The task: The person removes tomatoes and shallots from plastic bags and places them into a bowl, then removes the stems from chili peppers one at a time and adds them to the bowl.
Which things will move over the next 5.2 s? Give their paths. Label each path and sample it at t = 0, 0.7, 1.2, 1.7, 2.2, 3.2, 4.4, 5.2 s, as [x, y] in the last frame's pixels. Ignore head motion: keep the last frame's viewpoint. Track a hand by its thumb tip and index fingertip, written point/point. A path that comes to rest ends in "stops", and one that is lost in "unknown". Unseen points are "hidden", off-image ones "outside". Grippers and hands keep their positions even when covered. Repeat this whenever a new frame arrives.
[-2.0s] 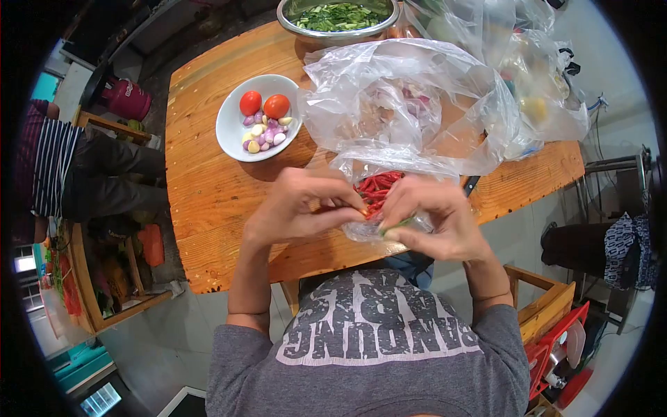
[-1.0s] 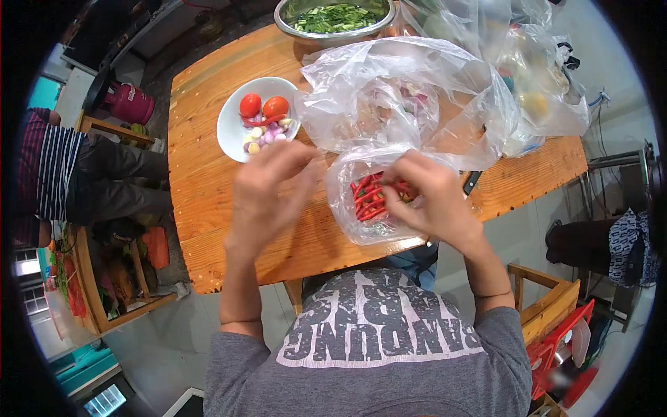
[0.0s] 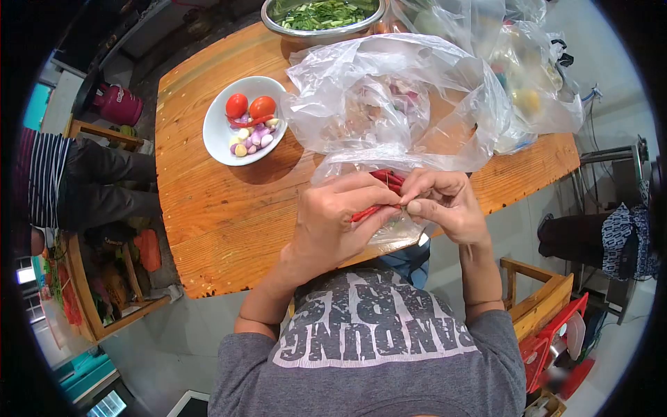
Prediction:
red chili pepper: [367, 213] [232, 131] [244, 137] stops
red chili pepper: hidden hidden hidden [394, 215] [380, 212] hidden [255, 142] [255, 142]
red chili pepper: hidden hidden hidden hidden hidden hidden [351, 219] [242, 139]
left hand: [395, 211]/[395, 199] [238, 157]/[241, 141] [257, 162]/[258, 143] [396, 224]/[399, 205] [384, 212]/[386, 199] [269, 149]/[278, 126] [381, 226]/[379, 220] [253, 137]/[252, 114]
right hand: [407, 209]/[403, 201] [397, 202]/[384, 191] [393, 210]/[391, 198] [410, 213]/[413, 202] [404, 214]/[399, 203] [389, 205]/[393, 196] [393, 220]/[394, 209] [415, 184]/[409, 172]

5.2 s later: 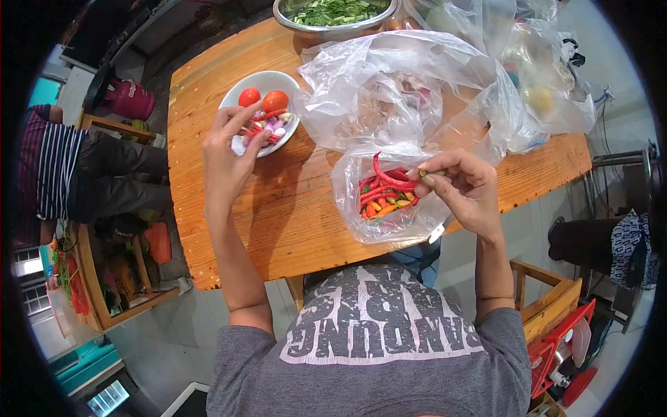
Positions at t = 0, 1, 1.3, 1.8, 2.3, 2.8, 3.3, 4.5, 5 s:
red chili pepper: [388, 178] [380, 195] [396, 216] [388, 213] [396, 224] [379, 183] [297, 150] hidden hidden
long red chili pepper: hidden hidden hidden hidden hidden hidden hidden [417, 195] [410, 144]
left hand: [265, 130]/[264, 108] [385, 195]/[389, 182] [397, 223]/[400, 207] [383, 216]/[387, 206] [392, 227]/[396, 216] [378, 190]/[377, 179] [301, 155]/[292, 147] [379, 222]/[378, 209] [401, 203]/[396, 169]
right hand: [426, 180]/[421, 167] [410, 190]/[406, 176] [418, 205]/[406, 196] [404, 207]/[398, 194] [414, 214]/[410, 206] [398, 185]/[398, 177] [436, 118]/[436, 106] [448, 203]/[450, 195] [422, 184]/[414, 164]

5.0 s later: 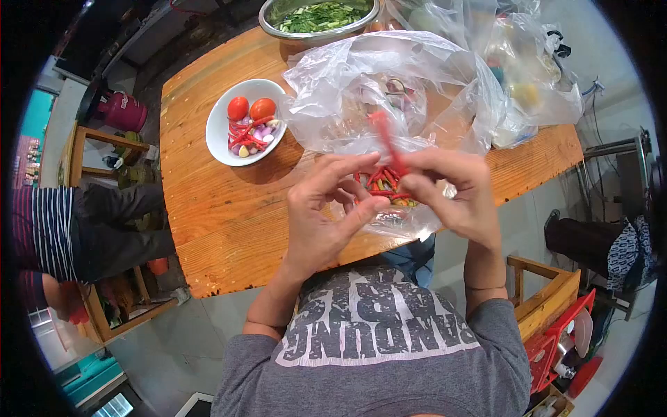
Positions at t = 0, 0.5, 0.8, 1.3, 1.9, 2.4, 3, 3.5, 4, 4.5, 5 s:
long red chili pepper: [388, 142] [221, 124] [253, 129] [241, 141] stops
red chili pepper: hidden hidden hidden [396, 200] [397, 206] [327, 160] [262, 122] stops
left hand: [384, 201]/[377, 168] [218, 141]/[219, 130] [245, 138]/[251, 123] [395, 214]/[402, 178] [398, 214]/[404, 194] [294, 166]/[298, 148] [264, 152]/[276, 130] [359, 180]/[375, 159] [349, 170]/[356, 154] [361, 181]/[364, 158] [387, 204]/[390, 193]
right hand: [403, 181]/[395, 162] [395, 200]/[399, 191] [389, 199]/[390, 188] [413, 212]/[401, 194] [413, 210]/[412, 201] [428, 159]/[421, 145] [395, 206]/[390, 193] [424, 179]/[417, 164] [391, 199]/[393, 180] [401, 206]/[399, 198] [406, 203]/[403, 188]

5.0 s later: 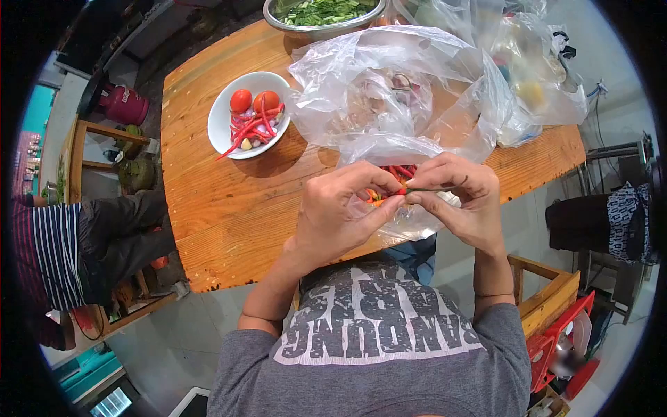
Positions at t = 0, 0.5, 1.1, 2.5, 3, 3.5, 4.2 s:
red chili pepper: [397, 192] [394, 194] [251, 117] hidden hidden hidden hidden
left hand: [393, 199]/[396, 189] [392, 202]/[396, 187] [241, 122]/[247, 107] [406, 209]/[411, 191] [308, 162]/[310, 139] [241, 133]/[254, 113] [368, 226]/[390, 221]
right hand: [412, 199]/[410, 184] [411, 196]/[406, 183] [448, 115]/[442, 94] [421, 204]/[417, 192] [441, 116]/[436, 97] [394, 205]/[395, 192] [401, 184]/[394, 172]

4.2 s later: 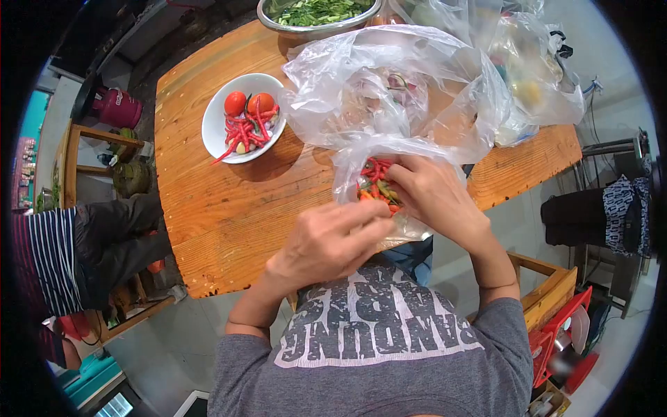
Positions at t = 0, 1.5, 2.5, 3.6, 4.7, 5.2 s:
small clear plastic bag of chilies: [394, 186] [410, 191] stops
left hand: [366, 230]/[388, 226] [380, 237]/[384, 226] [370, 227]/[398, 217] [407, 208]/[407, 199] [233, 128]/[246, 108] [371, 200]/[371, 181]
right hand: [398, 187]/[390, 175] [404, 236]/[398, 225] [391, 191]/[390, 183] [418, 200]/[415, 191] [416, 189]/[406, 177] [406, 197]/[404, 185]

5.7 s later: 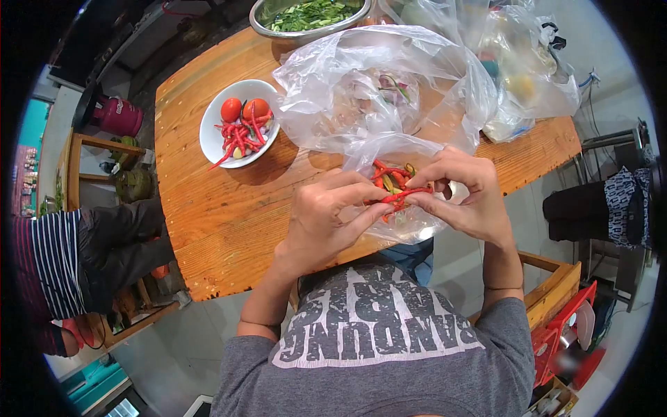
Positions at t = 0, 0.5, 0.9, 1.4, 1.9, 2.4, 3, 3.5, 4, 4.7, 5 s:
red chili pepper: [403, 195] [355, 170] [342, 194] [337, 194] [235, 157] hidden hidden hidden hidden hidden hidden
red chili pepper: hidden hidden hidden hidden hidden hidden [396, 193] [371, 246] [363, 241] [246, 145] [243, 148]
left hand: [380, 208]/[385, 193] [363, 183]/[367, 170] [379, 208]/[372, 190] [363, 190]/[358, 175] [272, 153]/[263, 140] [221, 134]/[209, 124] [370, 196]/[391, 200] [384, 230]/[387, 233] [384, 233]/[388, 222] [239, 148]/[247, 134] [232, 151]/[241, 128]
right hand: [414, 202]/[411, 180] [398, 204]/[397, 186] [393, 203]/[394, 192] [377, 189]/[384, 183] [408, 157]/[422, 153] [401, 194]/[391, 175] [420, 227]/[419, 211] [397, 222]/[394, 193] [399, 224]/[392, 218] [419, 170]/[404, 151] [414, 186]/[408, 178]

